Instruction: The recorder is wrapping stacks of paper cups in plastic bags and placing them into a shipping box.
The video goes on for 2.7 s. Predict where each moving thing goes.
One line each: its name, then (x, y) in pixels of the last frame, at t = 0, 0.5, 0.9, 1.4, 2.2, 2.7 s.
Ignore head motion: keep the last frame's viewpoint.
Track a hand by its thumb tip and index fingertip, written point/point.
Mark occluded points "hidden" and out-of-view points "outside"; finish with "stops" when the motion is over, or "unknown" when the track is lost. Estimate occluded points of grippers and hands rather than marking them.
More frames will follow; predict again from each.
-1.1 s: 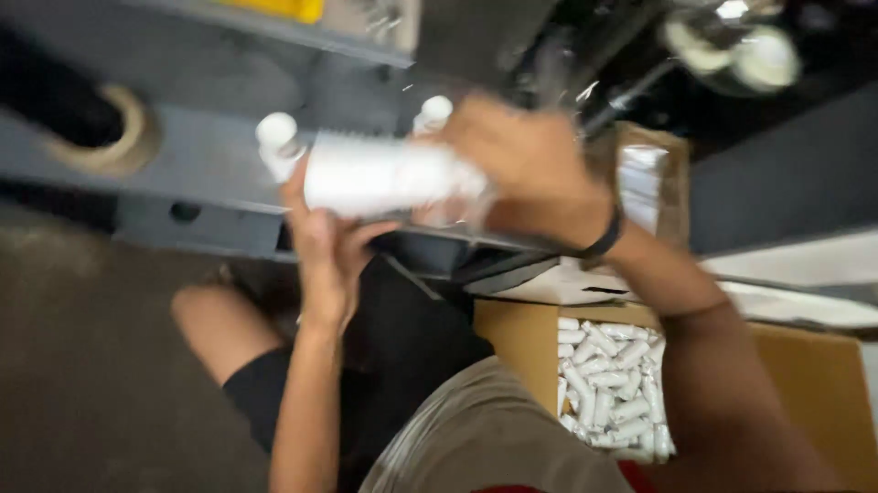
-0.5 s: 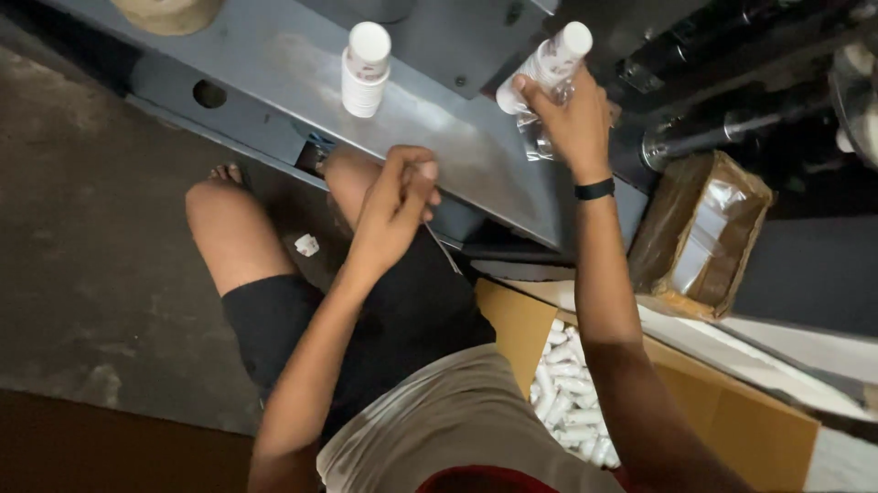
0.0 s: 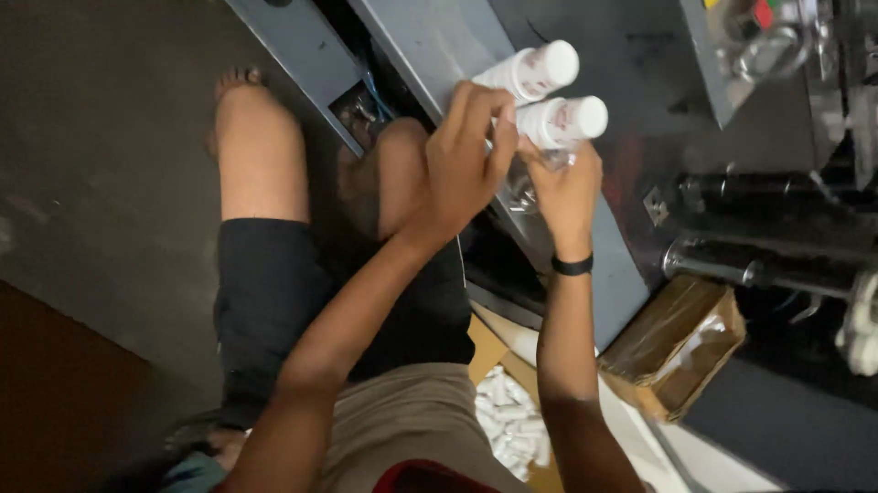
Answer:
tall stack of white paper cups: (556, 122) (546, 121) (542, 123) (584, 129) stops
short stack of white paper cups: hidden (622, 129) (618, 174) stops
clear plastic bag: (525, 186) (613, 185) (619, 216) (540, 238) (463, 153) (527, 146)
left hand: (508, 113)/(502, 105) (547, 153)/(527, 104) (539, 175)/(504, 129) (498, 200)/(501, 205) (462, 236)/(446, 234) (521, 191)/(546, 173)
right hand: (520, 142)/(545, 124) (591, 140)/(638, 108) (603, 187)/(648, 171) (596, 246)/(608, 240) (485, 294)/(482, 285) (583, 178)/(592, 163)

